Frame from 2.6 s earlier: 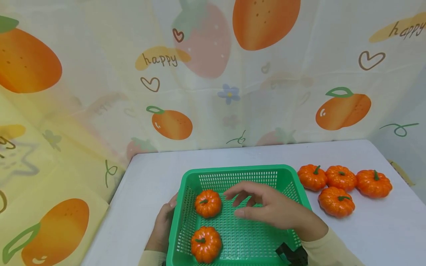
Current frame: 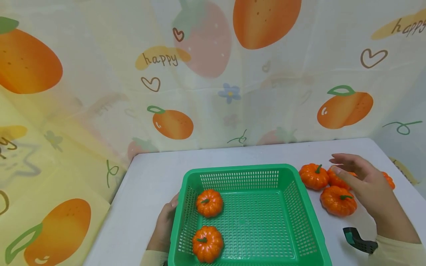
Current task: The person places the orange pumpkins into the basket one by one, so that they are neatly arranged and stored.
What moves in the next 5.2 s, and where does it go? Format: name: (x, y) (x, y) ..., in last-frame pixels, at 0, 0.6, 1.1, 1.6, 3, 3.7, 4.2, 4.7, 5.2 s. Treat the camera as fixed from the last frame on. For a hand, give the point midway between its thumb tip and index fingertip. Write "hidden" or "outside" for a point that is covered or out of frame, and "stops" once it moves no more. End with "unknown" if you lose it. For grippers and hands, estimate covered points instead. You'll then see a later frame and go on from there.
right hand: (326, 162) (328, 184) (330, 190) (334, 193) (333, 194) (337, 192) (339, 191) (338, 189) (336, 188)

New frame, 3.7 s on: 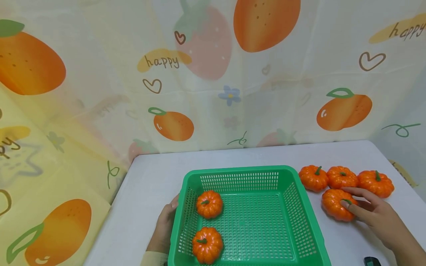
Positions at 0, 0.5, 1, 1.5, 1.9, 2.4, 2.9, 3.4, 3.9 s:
small orange pumpkin: (339, 205) (340, 202) (339, 200) (338, 198) (335, 197) (328, 198) (326, 197) (323, 195) (317, 195)
right hand: (336, 193) (338, 192) (338, 190) (335, 190) (333, 189) (328, 189) (327, 189) (323, 187) (316, 187)

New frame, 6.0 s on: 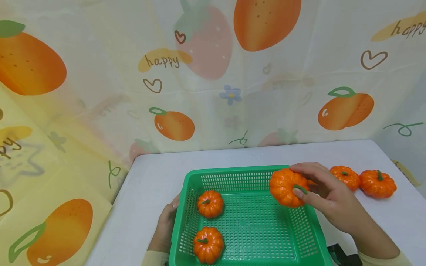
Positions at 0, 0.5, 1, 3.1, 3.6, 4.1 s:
small orange pumpkin: (290, 188) (286, 183) (272, 180) (236, 184) (234, 190) (238, 200)
right hand: (289, 180) (285, 176) (270, 173) (229, 175) (228, 180) (231, 191)

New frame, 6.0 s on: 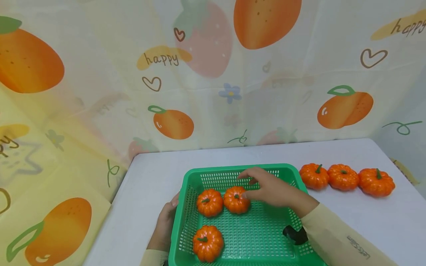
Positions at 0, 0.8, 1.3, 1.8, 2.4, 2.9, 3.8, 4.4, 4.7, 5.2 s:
small orange pumpkin: (377, 183) (377, 183) (377, 183) (377, 183) (377, 183) (377, 183) (375, 181) (376, 181) (379, 180) (383, 172)
right hand: (235, 185) (267, 159) (289, 152) (314, 148) (344, 146) (383, 149) (375, 167) (377, 169) (382, 168) (386, 161)

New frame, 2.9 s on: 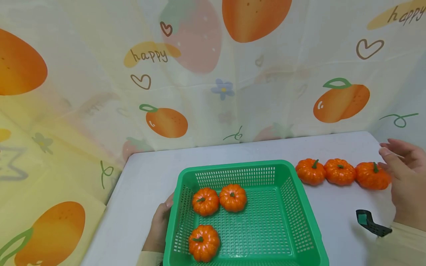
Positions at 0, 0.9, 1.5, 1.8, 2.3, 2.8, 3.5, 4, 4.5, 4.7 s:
small orange pumpkin: (373, 176) (372, 176) (374, 176) (376, 175) (380, 167) (372, 162) (362, 155) (358, 152) (346, 152) (339, 153)
right hand: (380, 143) (372, 162) (374, 163) (379, 162) (383, 155) (372, 148) (360, 142) (357, 138) (346, 137) (337, 138)

